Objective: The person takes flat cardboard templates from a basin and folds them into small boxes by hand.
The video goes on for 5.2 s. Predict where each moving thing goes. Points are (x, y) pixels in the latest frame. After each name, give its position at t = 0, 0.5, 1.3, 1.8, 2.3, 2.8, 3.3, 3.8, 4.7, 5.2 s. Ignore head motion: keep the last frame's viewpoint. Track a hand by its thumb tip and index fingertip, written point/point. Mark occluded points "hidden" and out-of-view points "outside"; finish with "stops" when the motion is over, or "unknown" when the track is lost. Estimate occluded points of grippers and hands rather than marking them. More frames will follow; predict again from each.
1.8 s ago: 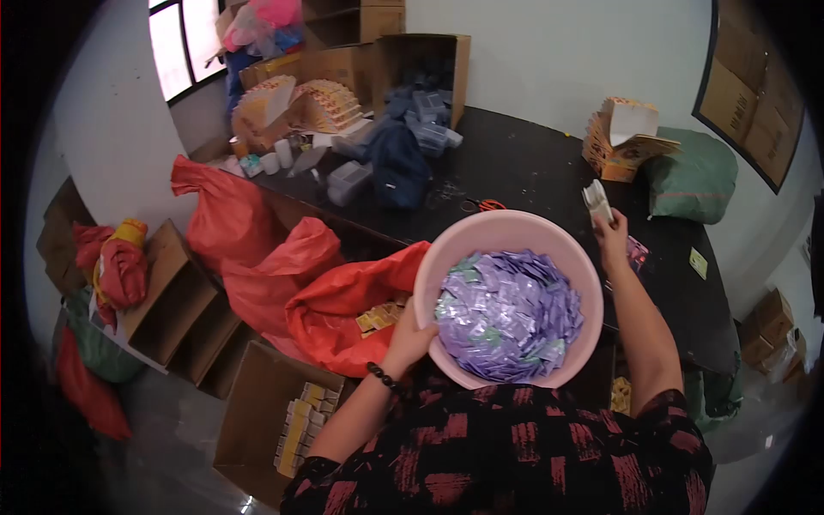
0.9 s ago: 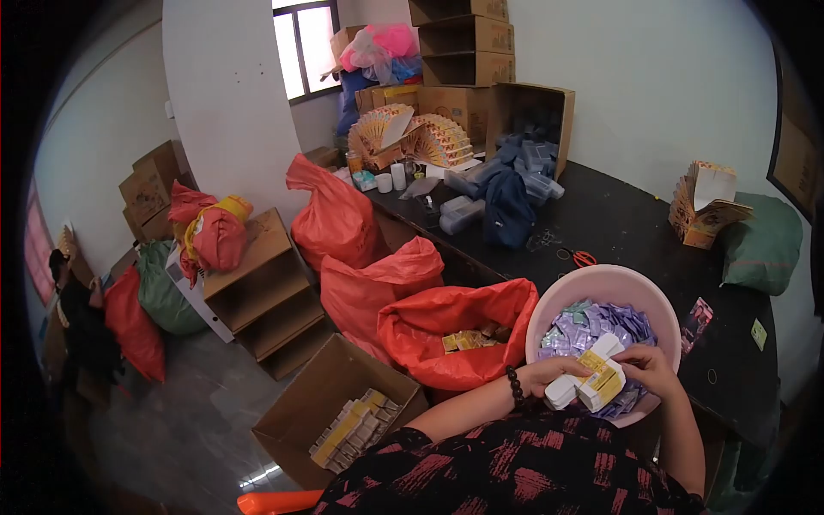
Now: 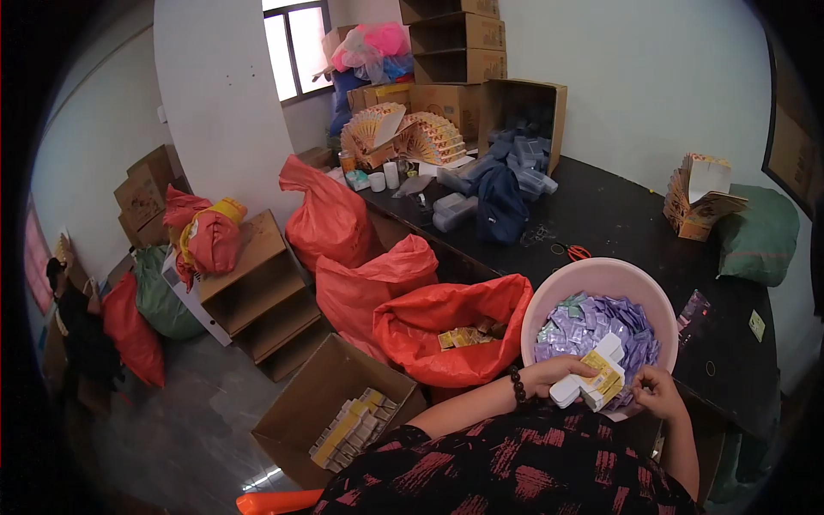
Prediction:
stack of flat yellow-and-white box templates: (599, 377) (591, 330) (591, 321) (589, 328) (603, 340) stops
thin rubber band: hidden (715, 344) (707, 375) stops
small yellow-and-white box: hidden hidden hidden hidden hidden (584, 337) (592, 343) (604, 357) (604, 370) (596, 364)
left hand: (596, 371)/(603, 372) (595, 330)/(593, 318) (578, 321)/(574, 313) (568, 330)/(562, 314) (578, 335)/(570, 320) (578, 327)/(572, 323) (591, 341)/(589, 326) (604, 362)/(606, 340) (606, 374)/(608, 342) (598, 361)/(600, 348)
right hand: (635, 395)/(636, 391) (713, 350)/(711, 352) (575, 391)/(569, 376) (588, 391)/(590, 386) (593, 394)/(596, 389) (596, 352)/(598, 343) (605, 351)/(604, 349) (612, 363)/(617, 342) (617, 361)/(619, 356) (615, 361)/(612, 355)

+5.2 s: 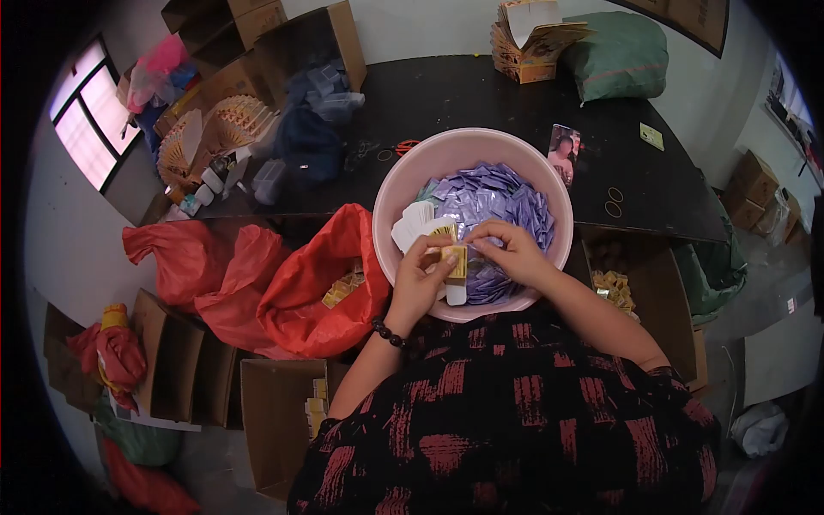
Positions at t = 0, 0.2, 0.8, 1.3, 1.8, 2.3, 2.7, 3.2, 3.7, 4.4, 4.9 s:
small yellow-and-white box: (453, 263) (429, 260) (438, 245) (445, 247) (459, 285) (465, 286) (464, 274) (443, 281) hidden hidden hidden
small yellow-and-white box: hidden hidden hidden hidden hidden hidden hidden hidden (432, 232) (448, 244) (448, 254)
small green sachet: hidden hidden (461, 232) (455, 240) (459, 271) hidden hidden hidden hidden hidden hidden
left hand: (453, 259)/(449, 243) (422, 244)/(419, 232) (433, 241)/(436, 231) (437, 248)/(441, 235) (446, 266)/(467, 246) (455, 269)/(471, 247) (447, 256)/(470, 249) (423, 259)/(440, 249) (382, 260)/(366, 243) (442, 248)/(441, 228) (446, 260)/(443, 230)
right hand: (476, 249)/(470, 243) (484, 254)/(476, 249) (488, 236)/(486, 225) (481, 256)/(465, 245) (475, 271)/(465, 261) (465, 283)/(470, 272) (468, 261)/(466, 254) (451, 281)/(445, 257) (448, 226)/(452, 213) (461, 252)/(459, 225) (461, 266)/(454, 237)

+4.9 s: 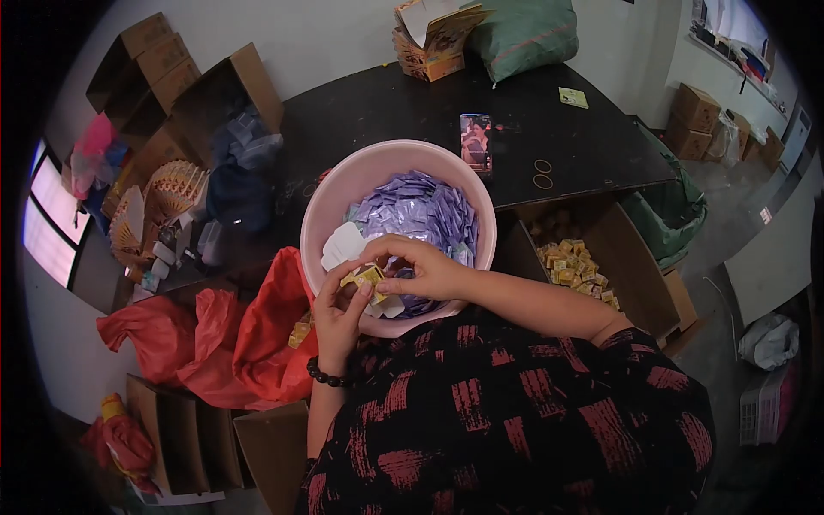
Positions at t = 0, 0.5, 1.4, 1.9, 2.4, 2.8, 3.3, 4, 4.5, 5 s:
small yellow-and-white box: (367, 279) (374, 284) (369, 292) (376, 281) (373, 279) (390, 304) (387, 301) (377, 298) (279, 314) hidden
left hand: (367, 285)/(357, 257) (373, 283)/(348, 262) (361, 287)/(356, 273) (359, 281)/(363, 263) (374, 285)/(367, 266) (366, 285)/(381, 269) (369, 285)/(381, 264) (362, 286)/(372, 267) (287, 298)/(258, 295) (334, 282)/(333, 269)
right hand: (381, 288)/(368, 262) (380, 267)/(384, 263) (398, 269)/(393, 264) (459, 237)/(454, 235) (406, 273)/(394, 269) (402, 289)/(384, 286) (388, 297)/(386, 287) (380, 289)/(366, 276) (362, 264)/(361, 244) (360, 263)/(360, 259)

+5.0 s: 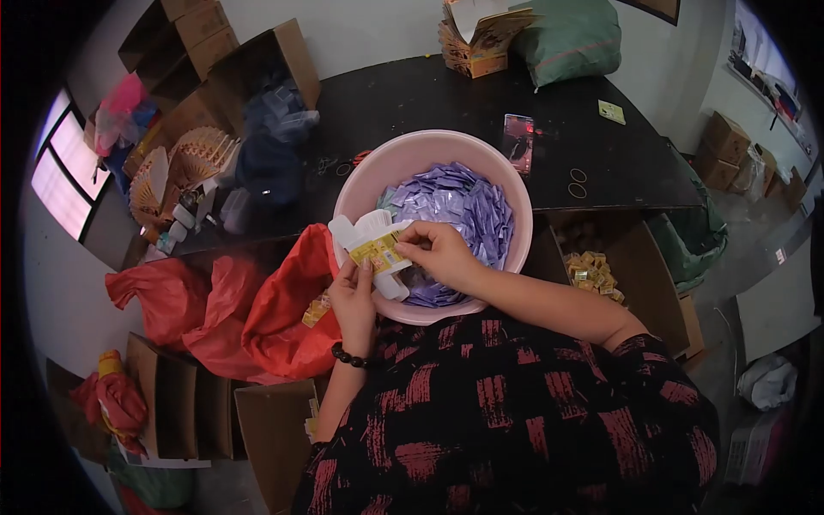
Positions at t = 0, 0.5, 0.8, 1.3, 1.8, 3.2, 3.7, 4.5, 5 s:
small yellow-and-white box: (380, 252) (399, 258) (402, 271) (402, 273) (404, 279) (396, 261) (396, 260) (396, 274) (403, 301)
small purple sachet: hidden hidden hidden hidden hidden hidden (442, 249) (407, 266) hidden
left hand: (370, 262)/(369, 249) (387, 263)/(388, 243) (394, 273)/(383, 243) (398, 272)/(379, 250) (397, 274)/(383, 248) (378, 266)/(383, 252) (384, 270)/(384, 255) (379, 273)/(390, 252) (387, 283)/(405, 262)
right hand: (401, 247)/(400, 243) (411, 264)/(408, 236) (414, 276)/(399, 246) (411, 261)/(410, 253) (412, 266)/(407, 259) (443, 260)/(441, 257) (445, 250)/(444, 243) (423, 268)/(407, 261) (408, 295)/(407, 282)

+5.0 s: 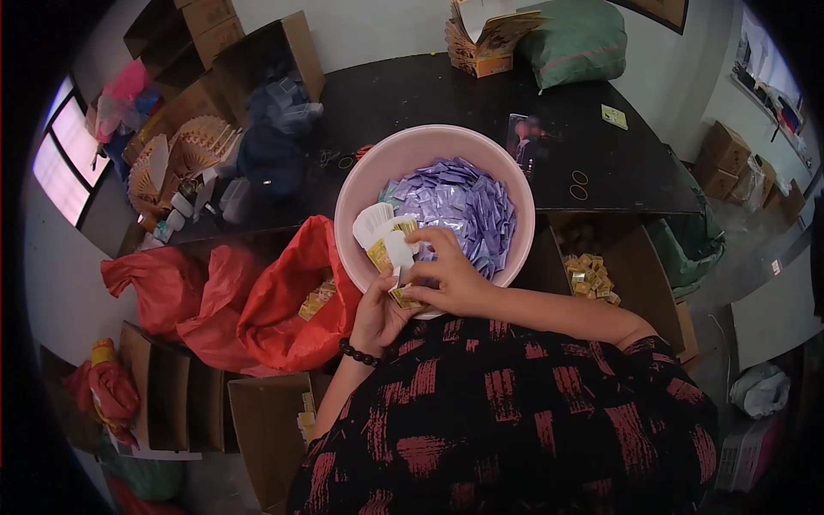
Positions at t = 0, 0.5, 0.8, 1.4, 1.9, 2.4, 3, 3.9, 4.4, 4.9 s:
small yellow-and-white box: (406, 294) (409, 285) (408, 285) (312, 272) hidden hidden hidden hidden hidden hidden
small yellow-and-white box: hidden hidden hidden (388, 247) (393, 242) (394, 249) (411, 255) (423, 271) (415, 272) (396, 253)
left hand: (390, 275)/(409, 255) (388, 267)/(407, 250) (389, 270)/(406, 251) (316, 260)/(299, 255) (360, 273)/(341, 252) (384, 248)/(379, 229) (409, 260)/(398, 232) (424, 272)/(402, 239) (406, 265)/(402, 249) (384, 256)/(387, 240)
right hand: (412, 288)/(412, 275) (409, 278)/(406, 266) (411, 275)/(403, 266) (399, 246)/(405, 230) (410, 234)/(412, 229) (417, 244)/(412, 239) (422, 258)/(419, 233) (426, 249)/(424, 245) (429, 262)/(425, 252) (449, 253)/(449, 249)

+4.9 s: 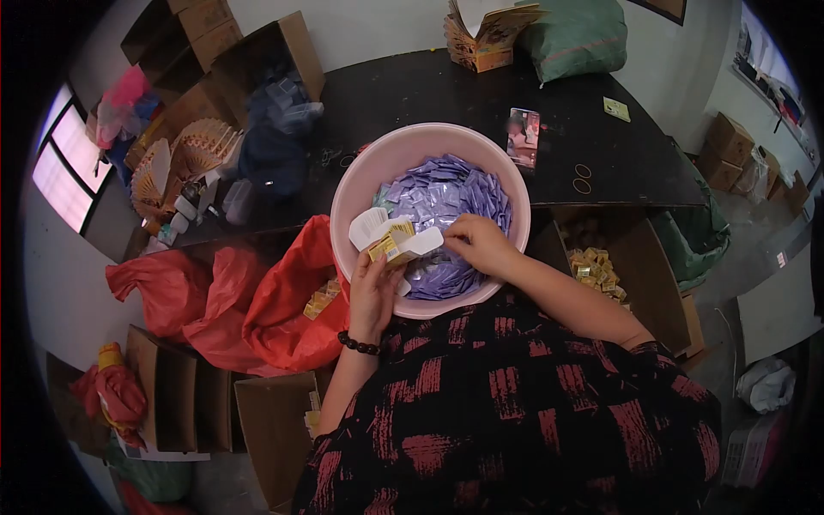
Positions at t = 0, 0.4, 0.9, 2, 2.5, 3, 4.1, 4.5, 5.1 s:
small yellow-and-white box: (393, 251) (409, 258) (421, 271) (425, 273) (427, 278) (332, 262) hidden hidden hidden
small yellow-and-white box: hidden hidden hidden hidden hidden (392, 245) (394, 250) (401, 262) (412, 275)
left hand: (381, 254)/(384, 238) (405, 261)/(404, 243) (403, 261)/(414, 243) (408, 262)/(422, 242) (411, 265)/(419, 245) (325, 257)/(323, 240) (398, 258)/(399, 236) (400, 268)/(390, 244) (405, 267)/(396, 252)
right hand: (446, 250)/(447, 245) (433, 255)/(429, 245) (438, 257)/(422, 248) (422, 261)/(423, 250) (426, 267)/(416, 256) (405, 247)/(405, 220) (410, 255)/(405, 233) (412, 264)/(403, 238) (412, 256)/(411, 260)

